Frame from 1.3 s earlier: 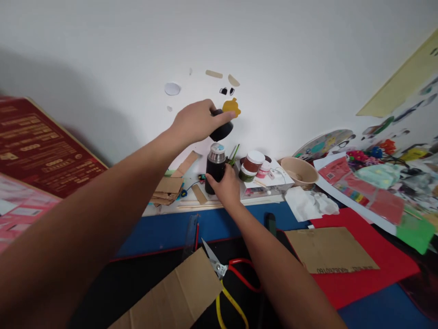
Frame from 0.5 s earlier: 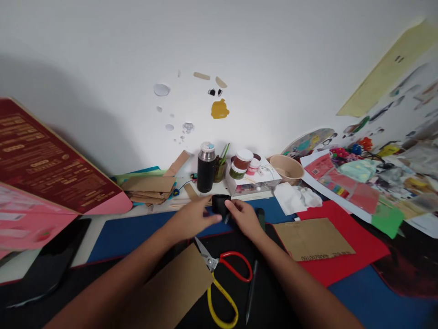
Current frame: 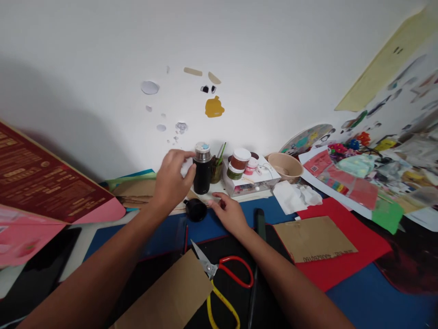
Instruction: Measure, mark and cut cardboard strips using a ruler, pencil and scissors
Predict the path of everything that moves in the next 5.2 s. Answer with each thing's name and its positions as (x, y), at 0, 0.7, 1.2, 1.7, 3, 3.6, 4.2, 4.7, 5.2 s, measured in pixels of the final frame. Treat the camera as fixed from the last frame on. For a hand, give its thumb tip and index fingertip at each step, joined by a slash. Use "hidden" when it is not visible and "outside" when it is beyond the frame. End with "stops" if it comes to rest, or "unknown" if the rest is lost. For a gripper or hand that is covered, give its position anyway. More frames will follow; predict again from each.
black thermos cup lid: (196, 209) (196, 209) (196, 209) (196, 209) (196, 209) (196, 209) (196, 209) (186, 212) (175, 215)
white and blue thermos stopper: (202, 146) (204, 146) hidden hidden (204, 144) (204, 143) (200, 125) (184, 210) (198, 241)
left hand: (195, 162)/(199, 154) (203, 156)/(210, 146) (215, 152)/(206, 144) (211, 153)/(203, 143) (205, 159)/(216, 143) (206, 159)/(217, 143) (201, 128)/(191, 126) (187, 217)/(180, 210) (179, 238)/(181, 222)
right hand: (210, 201)/(210, 196) (194, 174)/(206, 162) (194, 174)/(205, 164) (194, 174)/(206, 164) (194, 175)/(207, 164) (194, 175)/(207, 163) (194, 177)/(207, 164) (205, 202)/(201, 212) (197, 222)/(198, 229)

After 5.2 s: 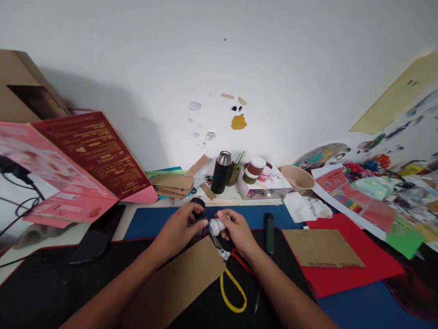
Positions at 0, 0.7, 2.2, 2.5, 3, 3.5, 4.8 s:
black thermos cup lid: (198, 206) (208, 210) (233, 192) stops
white and blue thermos stopper: (217, 226) (222, 213) (234, 184) stops
creased brown cardboard strip: (180, 280) (180, 280) (180, 280) (180, 280) (190, 270) (193, 244) (166, 231)
scissors with red and yellow handles: (229, 266) (229, 266) (229, 266) (229, 266) (229, 266) (229, 266) (230, 256)
left hand: (203, 221)/(204, 211) (208, 205)/(206, 203) (238, 189)/(235, 188) (209, 215)/(206, 207) (172, 312)/(181, 262) (175, 275)/(174, 236) (130, 241)/(128, 233)
right hand: (218, 211)/(216, 218) (221, 206)/(219, 206) (238, 198)/(237, 194) (237, 211)/(232, 213) (210, 250)/(208, 242) (221, 228)/(220, 236) (223, 262)/(221, 264)

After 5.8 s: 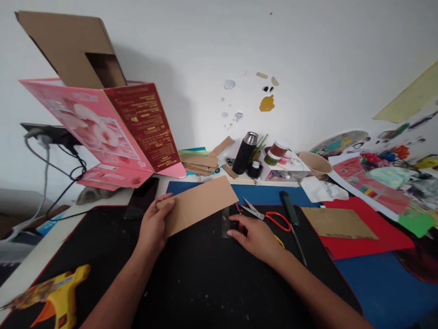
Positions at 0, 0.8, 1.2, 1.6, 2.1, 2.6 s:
clear plastic ruler: (225, 222) (225, 216) (217, 229) (219, 247) (218, 251) (218, 251)
right hand: (229, 231)/(228, 219) (229, 233)/(221, 224) (230, 265)/(219, 251) (225, 289)/(218, 274) (239, 217)/(241, 207) (240, 211)/(235, 208)

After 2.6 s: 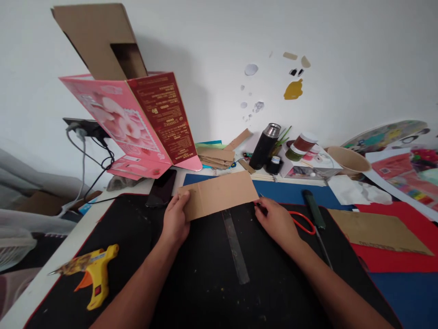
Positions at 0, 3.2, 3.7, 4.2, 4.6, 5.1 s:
creased brown cardboard strip: (218, 194) (239, 208) (239, 208) (239, 208) (233, 213) (237, 202)
red pencil: (257, 203) (260, 204) (262, 210) (265, 213) (264, 211) (253, 215)
right hand: (258, 208)/(253, 204) (233, 202)/(226, 210) (234, 210)/(228, 213) (236, 212)/(230, 219) (240, 205)/(233, 215) (238, 210)/(229, 218)

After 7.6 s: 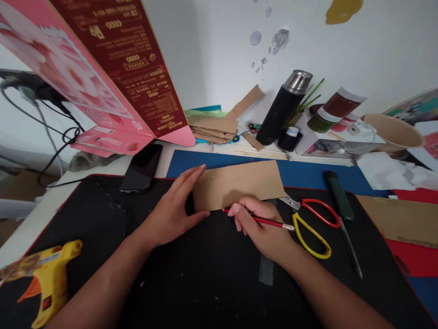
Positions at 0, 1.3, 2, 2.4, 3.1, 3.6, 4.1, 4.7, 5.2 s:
creased brown cardboard strip: (238, 185) (235, 192) stops
clear plastic ruler: (266, 269) (266, 269) (270, 229) (265, 225) (253, 228) (245, 239) stops
red pencil: (258, 218) (327, 215) (327, 202) (323, 206) (332, 195) (294, 239) (294, 226) (310, 229) (300, 240)
left hand: (207, 209)/(207, 165) (220, 217)/(216, 183) (259, 285)/(270, 266) (245, 256)/(253, 233) (230, 252)/(231, 241) (229, 258)/(227, 245) (234, 260)/(230, 242) (232, 257)/(231, 245) (241, 261)/(230, 241)
right hand: (233, 205)/(230, 220) (305, 186)/(287, 198) (311, 179)/(294, 189) (306, 183)/(290, 194) (314, 176)/(299, 184) (265, 213)/(255, 216) (268, 204)/(259, 207) (284, 206)/(269, 210) (282, 222)/(269, 225)

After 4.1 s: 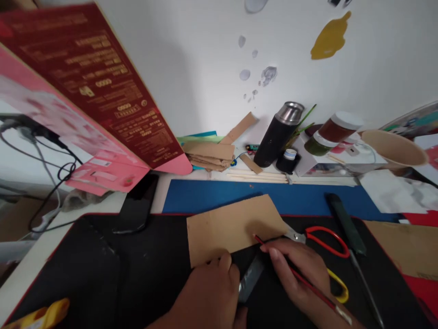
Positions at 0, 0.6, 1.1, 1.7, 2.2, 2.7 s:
clear plastic ruler: (251, 278) (250, 277) (251, 278) (260, 277) (242, 294) (242, 294)
red pencil: (301, 279) (319, 282) (309, 301) (321, 286) (296, 288) (264, 268)
left hand: (238, 308)/(234, 283) (236, 305)/(234, 290) (246, 310)/(234, 284) (239, 320)/(235, 299) outside outside
right hand: (271, 247)/(261, 250) (287, 253)/(272, 254) (287, 277)/(273, 275) (287, 261)/(273, 253) (265, 268)/(256, 264) (258, 261)/(242, 246)

